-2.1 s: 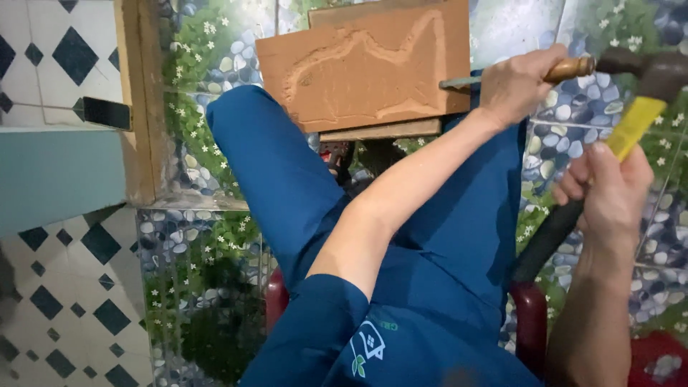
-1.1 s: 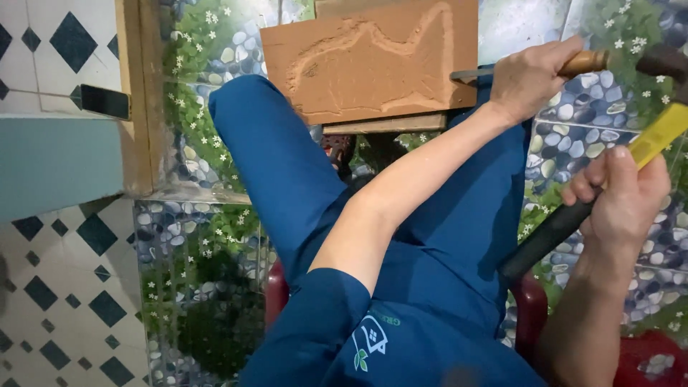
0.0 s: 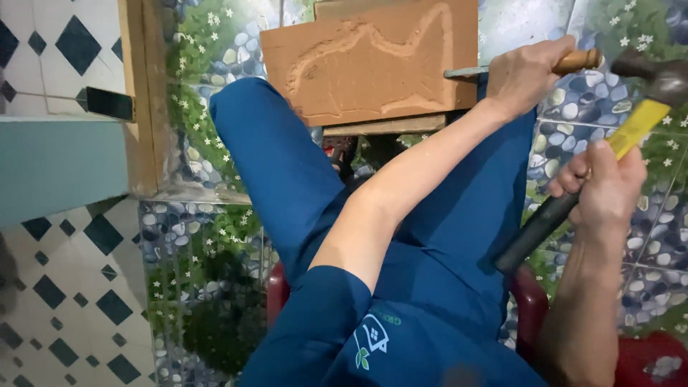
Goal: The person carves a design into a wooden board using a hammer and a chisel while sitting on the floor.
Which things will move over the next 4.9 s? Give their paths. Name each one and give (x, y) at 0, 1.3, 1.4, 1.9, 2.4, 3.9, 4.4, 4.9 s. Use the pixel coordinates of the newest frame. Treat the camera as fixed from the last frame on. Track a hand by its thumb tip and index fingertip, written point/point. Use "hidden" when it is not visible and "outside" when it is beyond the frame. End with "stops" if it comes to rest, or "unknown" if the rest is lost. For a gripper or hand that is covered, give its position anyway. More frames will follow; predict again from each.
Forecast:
hammer with yellow and black handle: (621, 143) (638, 140) (641, 142) (635, 131) (627, 133) (629, 127) (636, 132) (632, 126)
chisel with wooden handle: (523, 67) (523, 64) (528, 62) (525, 59) (523, 60) (529, 51) (526, 47) (528, 46)
left hand: (559, 62)/(566, 53) (567, 57)/(566, 47) (576, 56)/(575, 39) (580, 52)/(574, 44) (571, 51)/(561, 45) (567, 41)/(577, 25) (573, 35)/(572, 30) (587, 39)/(574, 29)
right hand: (598, 143)/(602, 144) (614, 142)/(615, 142) (620, 142)/(620, 147) (614, 131)/(613, 134) (604, 135)/(606, 137) (607, 124)/(609, 130) (614, 131)/(618, 133) (608, 129)/(610, 132)

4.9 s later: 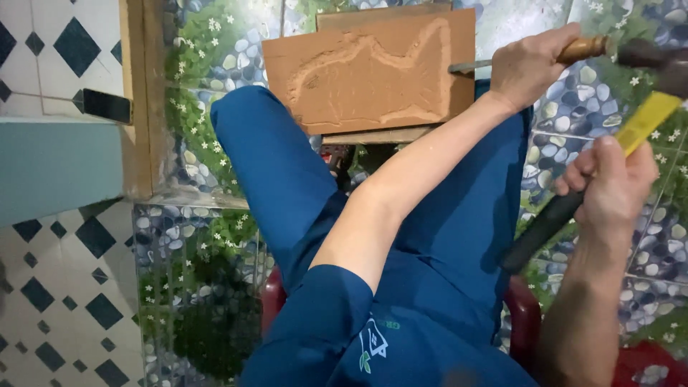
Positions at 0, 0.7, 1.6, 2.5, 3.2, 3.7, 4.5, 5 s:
hammer with yellow and black handle: (630, 139) (625, 138) (630, 140) (639, 134) (630, 130) (643, 133) (635, 122) (649, 126)
left hand: (587, 52)/(574, 42) (571, 49)/(573, 41) (576, 52)/(577, 42) (572, 51)/(570, 41) (593, 44)/(587, 41) (574, 41)/(581, 31) (576, 38)/(570, 26) (572, 40)/(575, 32)
right hand: (607, 140)/(609, 144) (602, 139)/(604, 139) (610, 136)/(610, 141) (620, 131)/(620, 134) (605, 127)/(607, 131) (628, 122)/(625, 129) (616, 120)/(618, 122) (628, 122)/(628, 126)

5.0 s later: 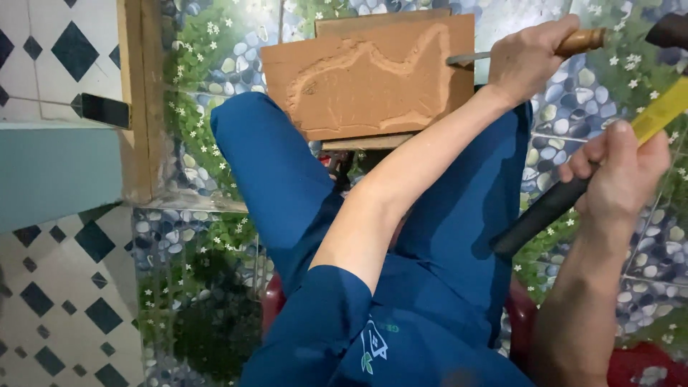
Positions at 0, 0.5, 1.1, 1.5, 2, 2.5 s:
hammer with yellow and black handle: (643, 129) (624, 130) (642, 124) (644, 130) (618, 125) (639, 124)
right hand: (622, 125)/(622, 128) (602, 131)/(602, 134) (620, 122)/(621, 124) (621, 128)/(621, 130) (598, 126)/(599, 124) (617, 122)/(618, 121)

